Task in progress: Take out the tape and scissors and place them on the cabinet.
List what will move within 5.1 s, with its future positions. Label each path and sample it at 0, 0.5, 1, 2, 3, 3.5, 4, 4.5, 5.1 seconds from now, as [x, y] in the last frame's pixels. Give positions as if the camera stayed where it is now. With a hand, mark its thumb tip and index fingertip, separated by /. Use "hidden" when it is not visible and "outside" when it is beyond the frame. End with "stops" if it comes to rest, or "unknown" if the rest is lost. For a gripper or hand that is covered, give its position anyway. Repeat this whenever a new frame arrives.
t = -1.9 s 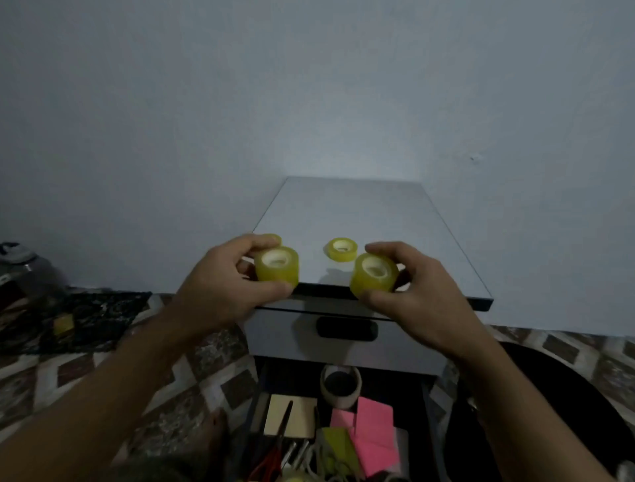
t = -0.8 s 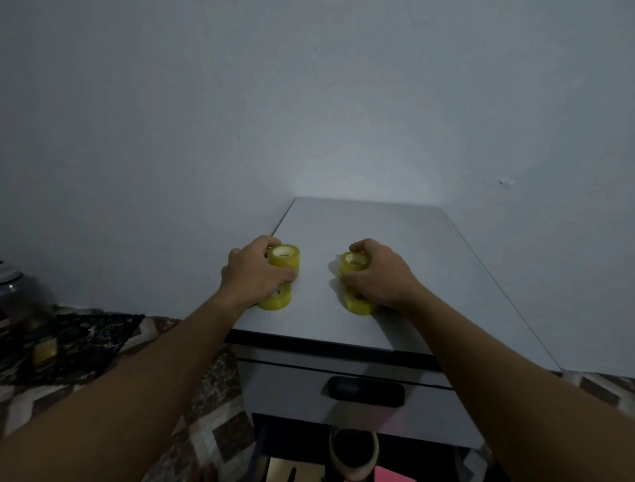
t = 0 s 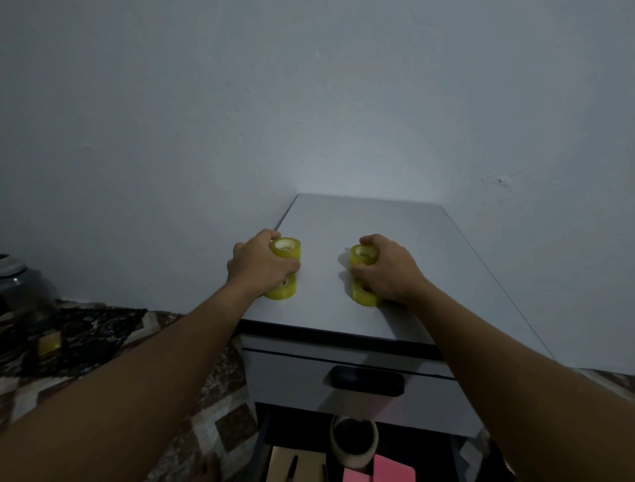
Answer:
large thin yellow tape ring: hidden hidden outside outside outside outside outside [286, 251] [307, 229]
cream masking tape roll: [354, 440] [354, 440] [354, 440] [354, 440] [352, 436] [370, 470] outside [405, 263] [358, 225]
left hand: [301, 263]/[280, 236] [303, 254]/[275, 231] [262, 294]/[262, 279] outside outside outside/[314, 469] outside/[308, 429] [305, 265]/[297, 227] [319, 232]/[312, 215]
right hand: [352, 264]/[361, 239] [359, 261]/[369, 235] [419, 309]/[416, 286] outside [356, 464]/[350, 459] outside outside [426, 269]/[422, 271] [367, 220]/[363, 225]

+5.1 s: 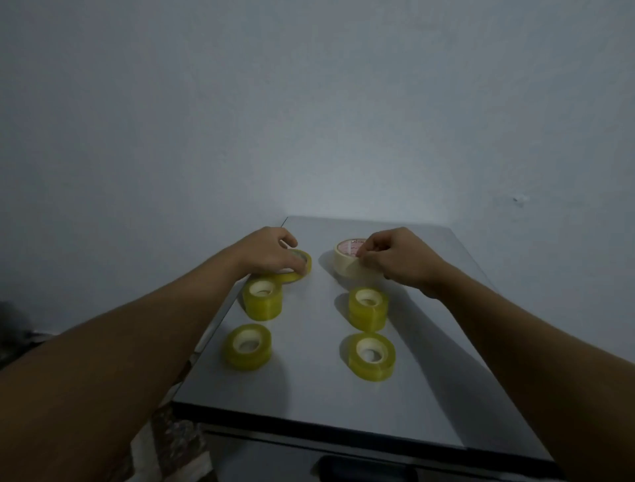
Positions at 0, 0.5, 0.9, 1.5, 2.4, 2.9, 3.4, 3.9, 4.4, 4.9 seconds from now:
cream masking tape roll: [354, 258] [344, 271] stops
left hand: [307, 269]/[299, 246] [314, 281]/[305, 252] [303, 255]/[292, 237] [294, 361]/[289, 328] outside outside outside outside outside outside
right hand: [364, 255]/[359, 260] [355, 268]/[356, 277] [380, 246]/[368, 245] [469, 371]/[452, 372] outside outside outside outside outside outside

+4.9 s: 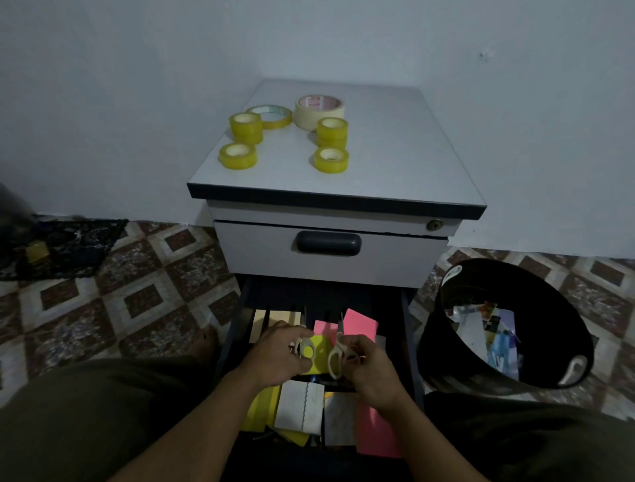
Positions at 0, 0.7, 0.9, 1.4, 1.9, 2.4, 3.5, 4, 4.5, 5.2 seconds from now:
small cream-handled scissors: [301, 343] [290, 284] [317, 203] [388, 108] [382, 131] [376, 132] stops
cream-handled scissors: [338, 352] [386, 306] [433, 231] [441, 125] [420, 133] stops
red-handled scissors: [265, 323] [265, 323] [265, 323] [265, 323] [265, 323] [265, 323] [265, 323] [263, 349] [270, 354] [279, 346]
cream and black scissors: hidden [366, 396] [366, 396] [366, 396] [366, 396] [366, 396] [366, 396] [350, 381] [357, 380] [356, 354]
left hand: [310, 361]/[314, 330] [310, 314]/[314, 268] [341, 236]/[341, 191] [398, 124]/[395, 105] [393, 140]/[389, 127] [395, 102]/[387, 90] [284, 348]/[280, 325] [275, 379]/[283, 347] [276, 380]/[281, 348] [290, 370]/[289, 341]
right hand: [343, 368]/[340, 350] [394, 330]/[381, 295] [436, 261]/[426, 222] [446, 141]/[438, 122] [422, 133]/[418, 128] [438, 124]/[436, 118] [369, 355]/[364, 333] [359, 386]/[356, 363] [362, 387]/[354, 369] [377, 354]/[366, 351]

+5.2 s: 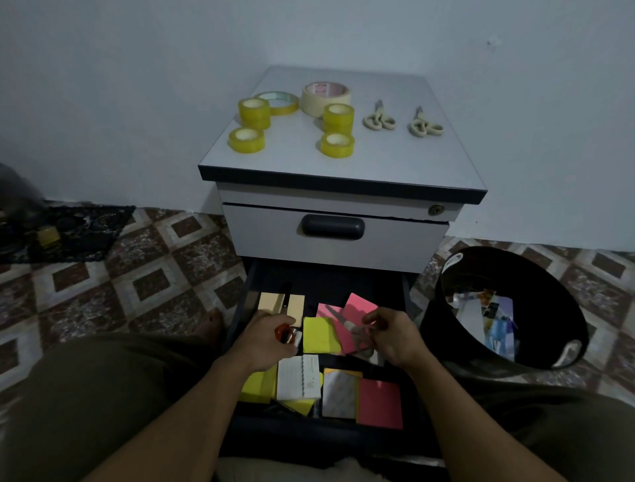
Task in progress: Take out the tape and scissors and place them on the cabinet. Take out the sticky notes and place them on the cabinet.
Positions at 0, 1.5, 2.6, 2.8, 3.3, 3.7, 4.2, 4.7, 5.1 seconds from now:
red-handled scissors: [285, 324] [386, 82] [367, 119] [368, 114] stops
cream and black scissors: [358, 332] [448, 113] [426, 121] stops
pink sticky note stack: [379, 403] [379, 403] [379, 403] [379, 403] [379, 403] [379, 403] [379, 403] [375, 404] [363, 392]
gray and orange note pad: [340, 393] [340, 393] [340, 393] [340, 393] [340, 393] [340, 393] [340, 393] [340, 393] [335, 380]
left hand: [295, 348]/[293, 321] [407, 107]/[399, 90] [403, 109]/[395, 91] [396, 86]/[392, 74] [366, 90]/[364, 75] [321, 213]/[322, 196] [302, 320]/[305, 301] [299, 377]/[310, 346] [289, 373]/[308, 346]
right hand: [378, 334]/[368, 331] [463, 121]/[455, 110] [442, 116]/[433, 116] [443, 118]/[439, 116] [454, 111]/[452, 91] [407, 204]/[404, 186] [361, 325]/[358, 304] [369, 380]/[355, 361] [368, 362]/[354, 351]

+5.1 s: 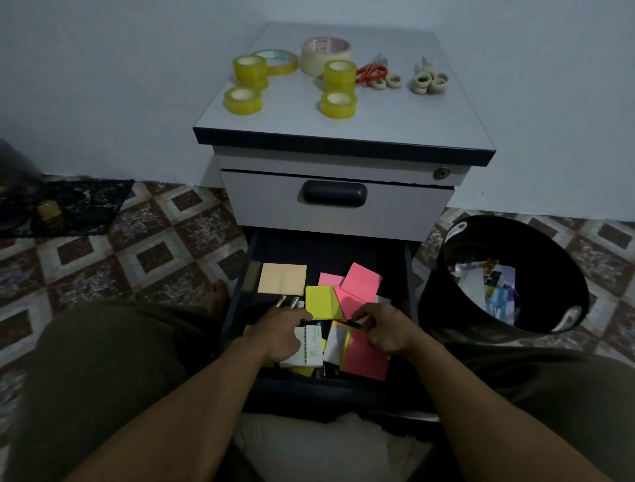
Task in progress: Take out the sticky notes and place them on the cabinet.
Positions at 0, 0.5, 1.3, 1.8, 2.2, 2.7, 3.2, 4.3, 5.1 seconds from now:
yellow sticky note stack: [300, 369] [299, 356] [297, 337] [286, 347] [299, 344] [297, 354] [298, 332] [307, 287] [312, 280]
pink sticky note stack: [364, 355] [346, 349] [340, 339] [328, 354] [344, 346] [348, 361] [350, 342] [357, 307] [366, 281]
white note pad: [303, 347] [302, 352] [305, 359] [304, 353] [323, 353] hidden hidden hidden hidden
left hand: [292, 339]/[310, 313] [290, 338]/[308, 317] [292, 331]/[300, 319] [272, 319]/[289, 315] [280, 341]/[302, 318] [280, 346]/[307, 321] [280, 319]/[298, 314] [293, 291]/[291, 263] [298, 286]/[301, 249]
right hand: [370, 328]/[356, 317] [362, 330]/[348, 317] [355, 326]/[344, 309] [341, 344]/[323, 320] [352, 332]/[341, 321] [357, 347]/[324, 332] [363, 335]/[341, 312] [367, 310]/[361, 283] [377, 283]/[375, 251]

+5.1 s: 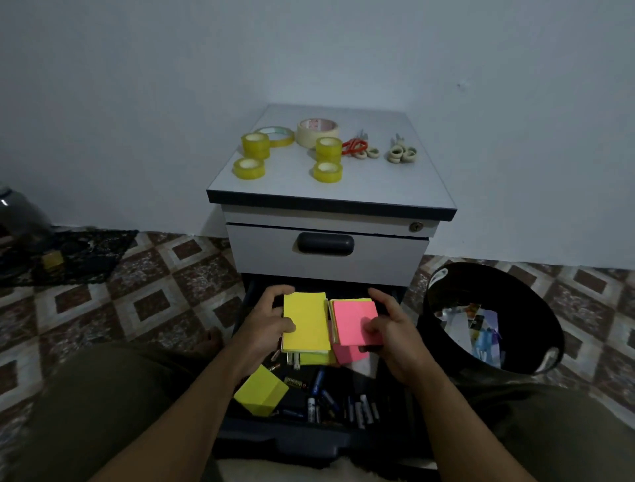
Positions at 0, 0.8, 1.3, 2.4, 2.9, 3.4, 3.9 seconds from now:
yellow sticky note stack: [306, 322] [376, 172] stops
pink sticky note stack: [355, 322] [447, 176] [425, 174] stops
loose pink sticky notes: [349, 353] [349, 353] [349, 353] [349, 353] [349, 353] [347, 336] [344, 348]
left hand: [293, 327]/[296, 293] [376, 167]/[374, 146] [375, 164]/[370, 160] [306, 201]/[314, 193] [285, 325]/[287, 304] [281, 341]/[290, 299] [280, 343]/[289, 309]
right hand: [366, 324]/[363, 294] [470, 179]/[453, 160] [444, 159]/[436, 153] [432, 194]/[429, 183] [348, 333]/[348, 315] [336, 350]/[348, 311] [330, 357]/[347, 324]

